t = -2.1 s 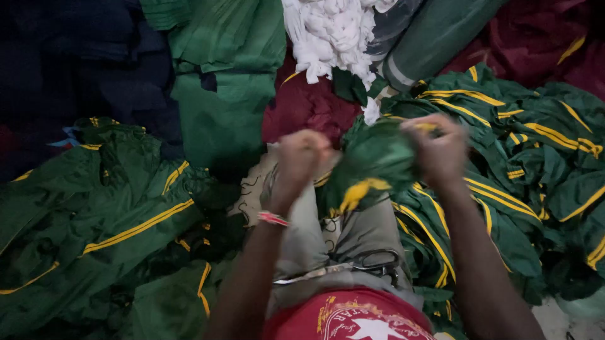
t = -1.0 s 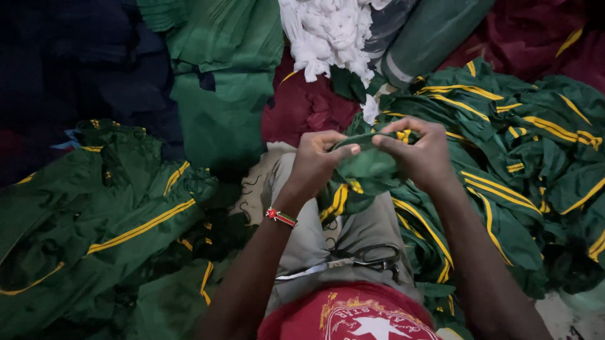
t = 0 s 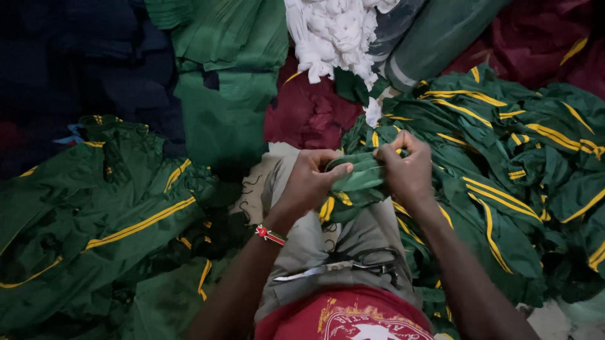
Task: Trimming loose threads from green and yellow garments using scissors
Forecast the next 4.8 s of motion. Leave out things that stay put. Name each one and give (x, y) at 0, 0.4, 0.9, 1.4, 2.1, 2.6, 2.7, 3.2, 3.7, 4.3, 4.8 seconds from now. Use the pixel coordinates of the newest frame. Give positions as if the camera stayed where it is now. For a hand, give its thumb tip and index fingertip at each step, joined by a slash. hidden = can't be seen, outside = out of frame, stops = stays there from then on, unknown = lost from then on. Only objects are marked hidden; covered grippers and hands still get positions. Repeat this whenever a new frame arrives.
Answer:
green garment with yellow stripes: (357, 182) (358, 184) (346, 155) (351, 164) (365, 188) (358, 184) (359, 189) (359, 196) (358, 250) (341, 227) (345, 249)
black-handled tailor's scissors: (342, 266) (342, 266) (342, 266) (342, 266) (342, 266) (342, 266) (342, 266) (342, 266) (342, 266) (343, 293) (364, 338)
left hand: (354, 166)/(352, 168) (367, 154)/(356, 171) (326, 126)/(314, 147) (328, 123)/(317, 157) (360, 156)/(359, 153) (333, 161)/(344, 145) (360, 154)/(357, 145) (334, 177)/(339, 162) (357, 217)/(362, 218) (335, 201)/(326, 190) (339, 218)/(323, 233)
right hand: (382, 148)/(385, 154) (380, 125)/(360, 143) (399, 130)/(408, 143) (388, 177)/(399, 114) (376, 149)/(381, 147) (392, 145)/(392, 144) (395, 146)/(392, 147) (386, 157)/(396, 153) (361, 206)/(370, 212) (351, 317)/(359, 316) outside/(373, 334)

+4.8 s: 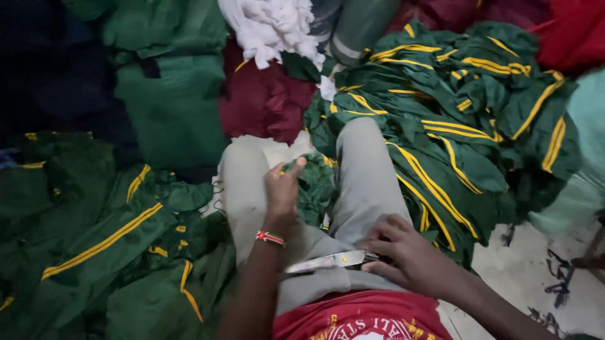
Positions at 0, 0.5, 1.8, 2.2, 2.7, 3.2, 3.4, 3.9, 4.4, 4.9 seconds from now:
green garment with yellow stripes: (315, 189) (309, 167) (308, 105) (314, 115) (326, 132) (331, 138) (325, 146) (325, 140) (315, 124) (334, 121)
black-handled tailor's scissors: (348, 259) (333, 221) stops
left hand: (302, 160)/(290, 178) (300, 136)/(286, 152) (292, 79)/(289, 75) (289, 104)/(294, 85) (326, 105)/(329, 100) (322, 129)/(325, 129) (323, 127)/(318, 124) (320, 113)/(319, 123) (302, 103)/(309, 112) (305, 118)/(291, 149)
right hand: (362, 269)/(355, 250) (336, 221)/(329, 215) (315, 84)/(320, 82) (323, 86)/(328, 78) (319, 104)/(315, 94) (338, 112)/(343, 111) (322, 115)/(327, 117) (339, 102)/(334, 114) (323, 118)/(315, 84) (371, 103)/(366, 92)

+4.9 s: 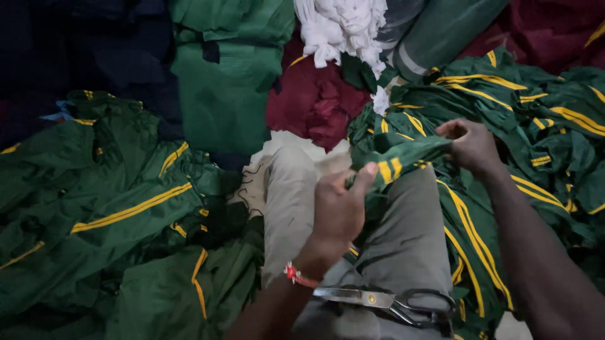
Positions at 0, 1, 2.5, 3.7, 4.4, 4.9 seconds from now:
green garment with yellow stripes: (397, 165) (385, 195) (400, 175) (389, 177) (308, 163) (373, 170)
long metal threading needle: hidden hidden (385, 143) (457, 125) (512, 161) (397, 134)
left hand: (371, 166)/(346, 197) (361, 183)/(375, 161) (382, 139)/(372, 125) (381, 175)/(375, 180) (285, 84)/(284, 96) (351, 147)/(353, 121)
right hand: (441, 148)/(437, 134) (391, 163)/(398, 156) (414, 149)/(413, 150) (474, 107)/(453, 124) (546, 141)/(535, 153) (397, 160)/(413, 156)

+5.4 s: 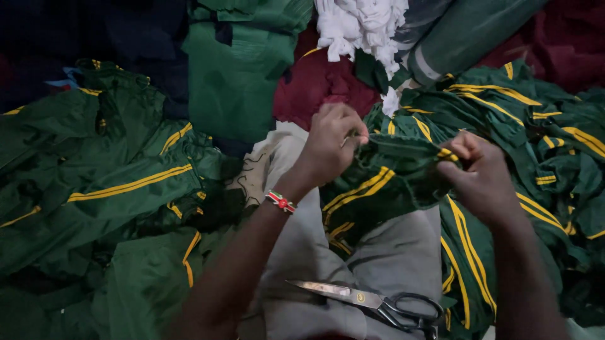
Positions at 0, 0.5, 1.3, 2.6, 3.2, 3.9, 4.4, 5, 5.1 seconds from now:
green garment with yellow stripes: (389, 179) (371, 159) (404, 199) (382, 191) (382, 191) (382, 191) (382, 191) (392, 174) (372, 150)
black-handled tailor's scissors: (367, 299) (367, 299) (367, 299) (390, 256) (376, 248) (343, 237) (349, 289) stops
long metal threading needle: hidden hidden (511, 219) (414, 243) (384, 241) (332, 210) (358, 210) (387, 211) (387, 199)
dark green drawstring cord: hidden hidden (329, 218) (309, 177) (299, 186) (295, 194) (299, 187) (305, 176) hidden
left hand: (363, 136)/(363, 140) (357, 121)/(360, 119) (315, 130)/(313, 136) (271, 179)/(285, 165) (279, 194)/(279, 194) (268, 191)/(272, 197) (359, 183)/(359, 173) (403, 153)/(392, 147) (361, 110)/(358, 110)
right hand: (443, 165)/(459, 165) (412, 145)/(427, 142) (506, 243)/(512, 230) (412, 329)/(428, 283) (381, 273)/(397, 262) (328, 248)/(346, 231) (372, 247)/(403, 227) (371, 197)/(388, 208) (367, 196)/(381, 208)

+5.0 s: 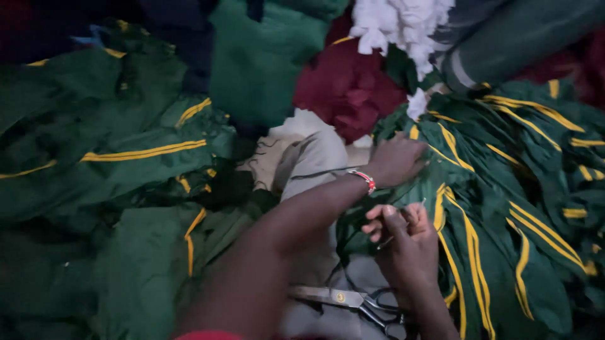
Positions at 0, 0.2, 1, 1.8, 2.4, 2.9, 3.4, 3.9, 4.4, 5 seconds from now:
green garment with yellow stripes: (411, 184) (396, 157) (13, 88) (115, 80) stops
long metal threading needle: (402, 224) (403, 211) (386, 209) (397, 143) (383, 142) (379, 137) (373, 134) (378, 139) (374, 140) (376, 147)
dark green drawstring cord: (320, 174) hidden hidden (332, 198) (371, 180) (362, 186) (364, 184) (363, 186) stops
left hand: (426, 163)/(416, 155) (389, 111)/(386, 110) outside (380, 155)/(379, 152) (365, 128)/(368, 127) (379, 141)/(378, 137) (375, 137)/(377, 135) (376, 140)/(377, 137) (376, 142)/(376, 139) (380, 151)/(377, 141)
right hand: (387, 206)/(403, 221) (382, 204)/(396, 220) (371, 199)/(375, 210) (391, 133)/(395, 146) (408, 135)/(413, 139) (390, 139)/(390, 135) (388, 137)/(388, 131) (382, 139)/(384, 136) (380, 140)/(382, 139) (383, 140)/(382, 141)

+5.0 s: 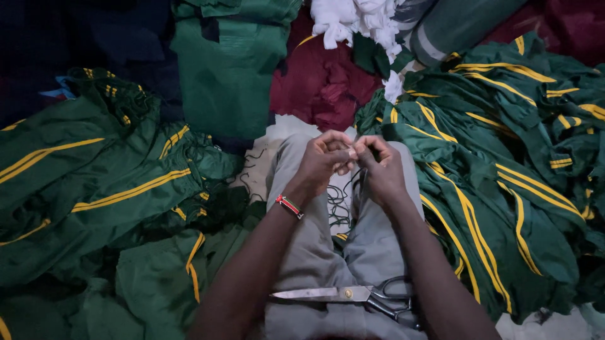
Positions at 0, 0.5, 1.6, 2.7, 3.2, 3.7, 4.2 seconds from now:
long metal threading needle: (351, 150) (367, 149) (406, 167) outside (486, 19) (448, 55) (413, 88)
dark green drawstring cord: (340, 194) (341, 194) (376, 184) (384, 181) (343, 207) stops
green garment with yellow stripes: hidden hidden hidden (465, 13) (406, 25) (315, 91) (374, 144)
left hand: (355, 153)/(352, 144) (359, 158)/(360, 149) (394, 171)/(393, 159) (383, 143)/(376, 147) (337, 132)/(336, 127) (351, 88)/(347, 61) (360, 129)/(356, 92)
right hand: (355, 143)/(355, 144) (376, 137)/(373, 139) (415, 171)/(420, 171) (468, 14)/(496, 17) outside (394, 88)/(398, 98) (407, 144)/(417, 128)

